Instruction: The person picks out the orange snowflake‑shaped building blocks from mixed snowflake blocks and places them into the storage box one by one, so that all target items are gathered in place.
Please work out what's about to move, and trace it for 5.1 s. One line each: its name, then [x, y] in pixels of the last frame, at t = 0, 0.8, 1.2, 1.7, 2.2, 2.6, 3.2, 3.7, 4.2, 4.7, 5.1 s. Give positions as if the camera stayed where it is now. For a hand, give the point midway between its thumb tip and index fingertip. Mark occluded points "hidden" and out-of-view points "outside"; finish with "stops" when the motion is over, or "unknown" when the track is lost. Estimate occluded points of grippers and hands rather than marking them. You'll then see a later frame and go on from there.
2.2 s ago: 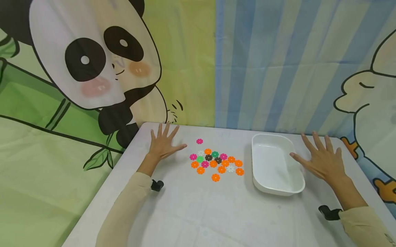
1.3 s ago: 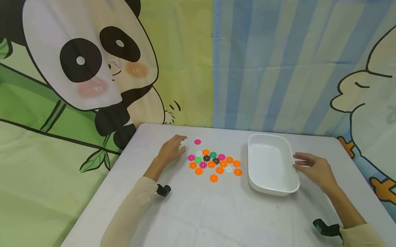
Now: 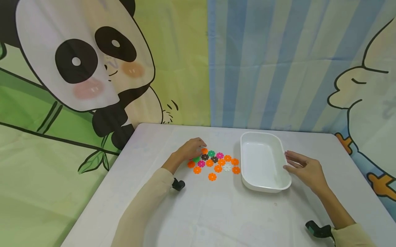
orange snowflake block: [204, 151] [204, 152] [203, 152] [203, 150] [215, 144] [229, 139] [256, 136] [274, 141] [269, 143] [273, 143] [269, 148]
left hand: [203, 151] [204, 152] [204, 152] [204, 151] [214, 143] [229, 138] [257, 135] [274, 141] [269, 142] [273, 142] [269, 148]

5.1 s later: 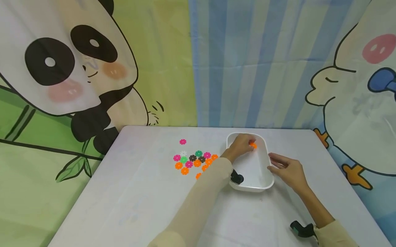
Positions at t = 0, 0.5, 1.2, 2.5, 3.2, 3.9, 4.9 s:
orange snowflake block: [222, 161] [222, 161] [222, 161] [222, 161] [221, 160] [219, 148] [243, 148]
left hand: [254, 146] [253, 150] [252, 143] [222, 160] [221, 160] [219, 148] [242, 149]

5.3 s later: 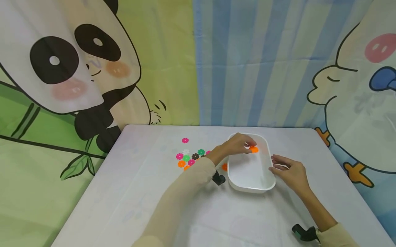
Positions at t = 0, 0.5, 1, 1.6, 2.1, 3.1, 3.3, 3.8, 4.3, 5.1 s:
orange snowflake block: [252, 149] [255, 155] stops
orange snowflake block: [225, 167] [225, 167] [225, 167] [225, 167] [225, 167] [225, 167] [225, 168] [225, 167] [222, 163] [232, 150]
left hand: [253, 149] [255, 155] [255, 158] [257, 156] [243, 138] [225, 168] [225, 169] [224, 167] [222, 163] [230, 150]

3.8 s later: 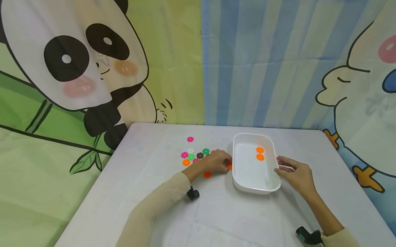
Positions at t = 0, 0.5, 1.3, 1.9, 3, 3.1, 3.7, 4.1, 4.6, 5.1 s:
orange snowflake block: [230, 167] [227, 163] [237, 150] [259, 159] [261, 165] stops
left hand: [229, 167] [227, 163] [235, 150] [258, 160] [261, 165] [261, 165] [262, 164] [253, 149] [217, 144] [222, 155]

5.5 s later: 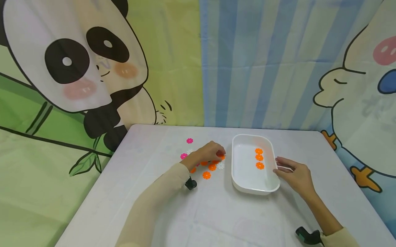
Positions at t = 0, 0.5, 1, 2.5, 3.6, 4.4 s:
orange snowflake block: [222, 157] [221, 157] [223, 153] [256, 164] [262, 173] [262, 173]
left hand: [223, 158] [222, 157] [223, 153] [257, 166] [263, 174] [263, 174]

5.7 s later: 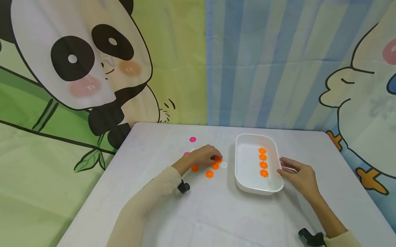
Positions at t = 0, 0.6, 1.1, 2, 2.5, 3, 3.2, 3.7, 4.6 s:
orange snowflake block: [218, 161] [219, 161] [218, 160] [218, 159] [221, 156] [230, 154] [235, 156] [249, 162] [267, 181]
left hand: [218, 160] [218, 162] [218, 161] [218, 161] [221, 157] [229, 155] [235, 157] [249, 163] [267, 182]

